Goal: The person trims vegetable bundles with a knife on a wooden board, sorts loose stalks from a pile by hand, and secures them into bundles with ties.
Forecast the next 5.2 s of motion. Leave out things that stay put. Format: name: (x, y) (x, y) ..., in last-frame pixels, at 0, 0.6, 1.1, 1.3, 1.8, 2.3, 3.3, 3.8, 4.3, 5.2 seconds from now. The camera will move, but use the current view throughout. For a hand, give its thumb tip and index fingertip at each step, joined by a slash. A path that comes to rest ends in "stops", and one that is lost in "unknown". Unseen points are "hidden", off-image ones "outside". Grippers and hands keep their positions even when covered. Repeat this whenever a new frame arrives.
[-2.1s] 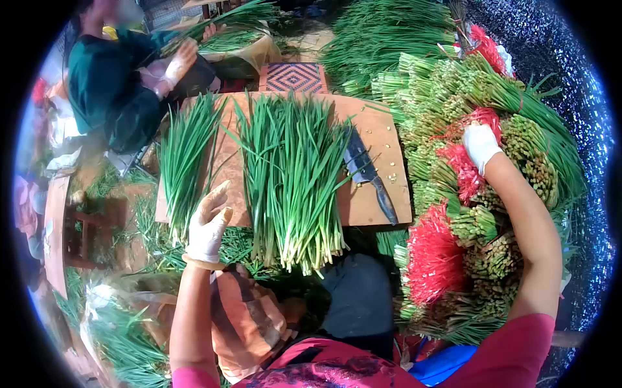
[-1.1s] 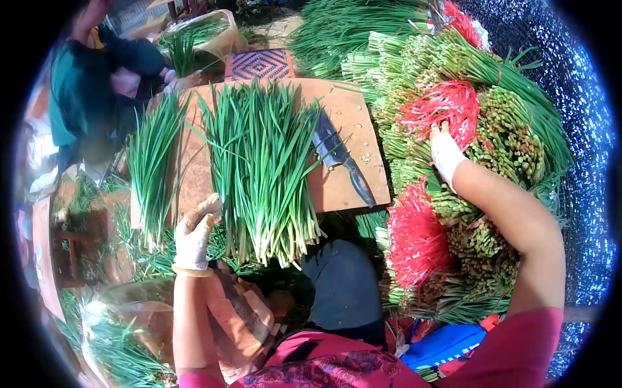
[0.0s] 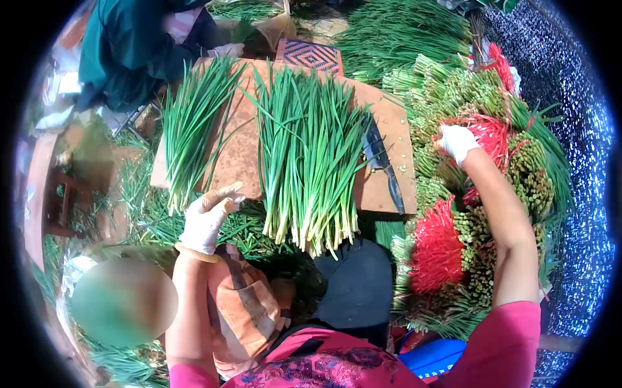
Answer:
red plastic tie: hidden hidden hidden (389, 273) (362, 331) (337, 323) (318, 323) (364, 269) (257, 202) (271, 189)
left hand: (231, 200)/(235, 189) (235, 196)/(239, 185) (227, 204)/(228, 185) (297, 261)/(302, 232) (325, 312)/(329, 307) (253, 312)/(254, 306) (319, 320)/(315, 317) (339, 282)/(340, 281) (232, 200)/(236, 198) (269, 169)/(268, 166)
right hand: (439, 137)/(444, 131) (493, 155)/(492, 149) (440, 192)/(438, 193) (388, 261)/(384, 265) (376, 305)/(371, 308) (585, 175)/(582, 168) (326, 325)/(325, 325) (400, 260)/(400, 254) (363, 197)/(363, 197) (366, 177)/(369, 176)

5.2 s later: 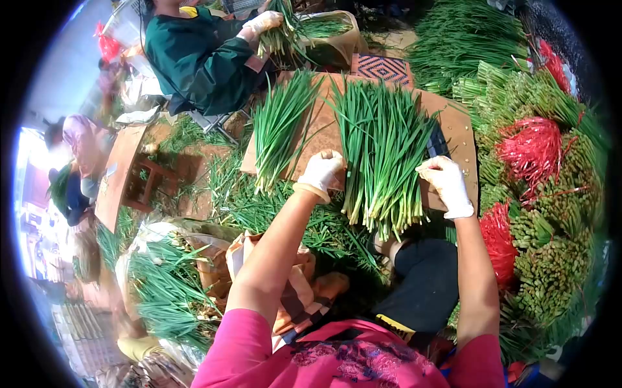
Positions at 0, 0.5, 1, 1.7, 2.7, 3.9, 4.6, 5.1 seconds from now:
large bunch of green chives: (383, 155) (377, 145) (378, 144) (379, 146) (377, 147) (383, 143) (380, 143) (387, 149)
red plastic tie: (343, 178) (351, 170) (356, 167) (358, 166) (359, 171) (377, 170) (383, 173) (386, 176)
left hand: (342, 161)/(342, 159) (350, 166)/(347, 164) (354, 170)/(351, 164) (355, 167)/(356, 165) (359, 170)/(361, 166) (364, 148)/(363, 144) (380, 139)/(377, 137) (381, 192)/(363, 143)
right hand: (423, 172)/(425, 170) (361, 171)/(363, 173) (359, 170)/(362, 172) (365, 170)/(367, 173) (360, 171)/(364, 171) (388, 172)/(383, 183) (384, 153)/(377, 155) (419, 170)/(411, 178)

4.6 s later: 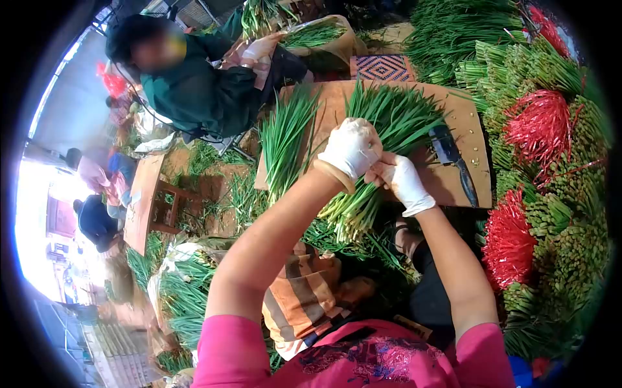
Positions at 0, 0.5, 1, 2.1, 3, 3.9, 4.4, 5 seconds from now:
large bunch of green chives: (381, 145) (391, 150) (383, 144) (366, 149) (356, 142) (361, 146) (372, 146) (354, 79)
red plastic tie: (386, 176) (391, 177) (382, 182) (362, 163) (340, 171) (364, 173) (374, 171) (367, 140)
left hand: (373, 144)/(370, 143) (386, 195)/(362, 149) (382, 153)/(367, 133) (331, 140)/(326, 134) (352, 206)/(322, 160) (361, 197)/(321, 162) (355, 152)/(337, 158) (355, 127)/(320, 80)
right hand: (378, 158)/(372, 160) (423, 167)/(416, 177) (407, 144)/(400, 151) (399, 158)/(393, 163) (362, 162)/(357, 164) (389, 163)/(393, 173) (399, 173)/(403, 183) (390, 105)/(381, 96)

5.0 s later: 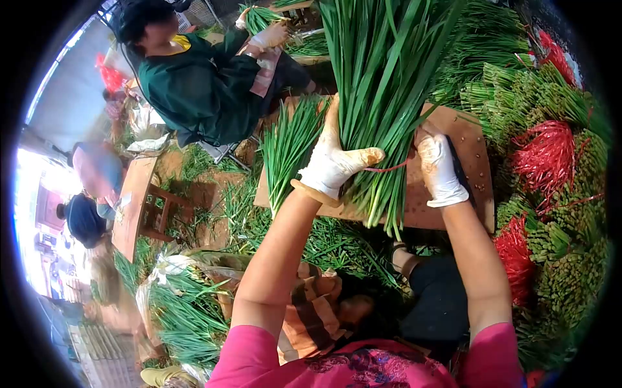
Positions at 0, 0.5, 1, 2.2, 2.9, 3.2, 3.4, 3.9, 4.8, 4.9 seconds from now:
large bunch of green chives: (381, 102) (409, 117) (389, 156) (377, 153) (374, 144) (377, 140) (382, 153) (384, 98) (395, 159) (393, 157)
red plastic tie: (387, 168) (381, 175) (377, 181) (366, 188) (364, 176) (366, 173) (375, 187) (386, 161) (369, 189) (370, 191)
left hand: (383, 157)/(343, 99) (395, 178)/(370, 114) (377, 185)/(341, 149) (363, 199)/(338, 155) (361, 179)/(359, 174) (346, 153)/(334, 135) (360, 150)/(348, 165) (386, 133)/(357, 94) (373, 184)/(345, 132) (372, 213)/(360, 157)
right hand: (414, 133)/(405, 122) (400, 176)/(397, 157) (396, 186)/(396, 199) (391, 180)/(386, 192) (381, 171)/(377, 174) (402, 145)/(400, 157) (412, 174)/(412, 185) (419, 113)/(412, 123) (402, 204)/(398, 205) (387, 198)/(381, 197)

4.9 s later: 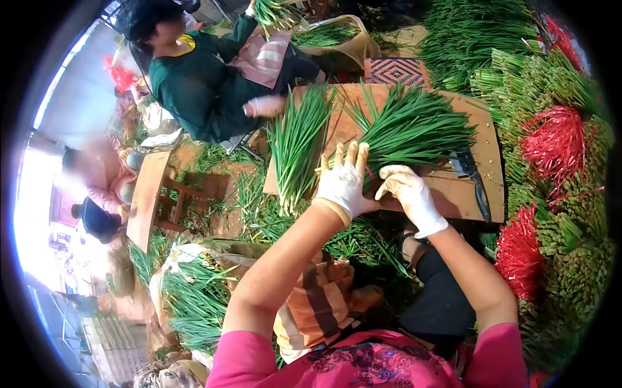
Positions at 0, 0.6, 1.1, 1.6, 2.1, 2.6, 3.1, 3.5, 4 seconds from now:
large bunch of green chives: (394, 141) (374, 132) (391, 134) (393, 136) (388, 148) (380, 155) (375, 147) (385, 152) (365, 142)
red plastic tie: (371, 176) hidden hidden hidden (375, 190) (371, 189) (362, 184) (381, 187) (388, 194)
left hand: (376, 199)/(362, 142) (366, 158)/(343, 134) (393, 187)/(365, 136) (361, 197)/(361, 152) (375, 189)/(362, 146) (304, 184)/(305, 172) (326, 198)/(327, 189) (342, 226)/(344, 222) (389, 208)/(370, 182)
right hand: (389, 183)/(384, 182) (361, 110)/(356, 123) (371, 113)/(376, 127) (369, 131)/(366, 142) (383, 208)/(386, 217) (466, 179)/(452, 181) (380, 185)/(374, 189) (407, 182)/(407, 195) (389, 178)/(390, 159)

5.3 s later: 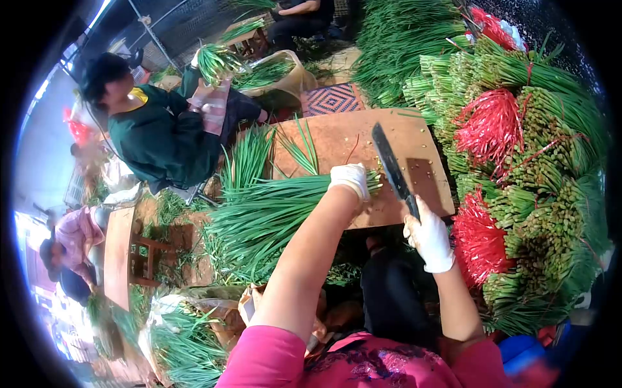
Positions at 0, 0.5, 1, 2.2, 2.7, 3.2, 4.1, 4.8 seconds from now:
large bunch of green chives: (287, 209) (289, 210) (289, 210) (278, 209) (282, 211) (280, 200) (213, 299) (209, 337)
red plastic tie: (352, 153) (351, 153) (349, 153) (343, 192) (344, 194) (328, 183) (138, 256) (150, 304)
dark kitchen knife: (397, 177) (388, 195) (374, 180) (404, 175) (404, 175) (402, 176) (424, 153) (303, 315)
left hand: (364, 200)/(356, 179) (365, 194)/(358, 175) (363, 190)/(358, 175) (339, 218)/(326, 166) (342, 220)/(334, 168) (331, 201)/(326, 153) (139, 290)/(141, 261) (158, 335)/(159, 302)
right hand: (408, 218)/(410, 199) (394, 233)/(397, 232) (375, 207)/(378, 207) (368, 185)/(368, 186) (482, 60)/(485, 60) (409, 186)/(415, 180) (424, 169)/(425, 158) (306, 257)/(303, 252)

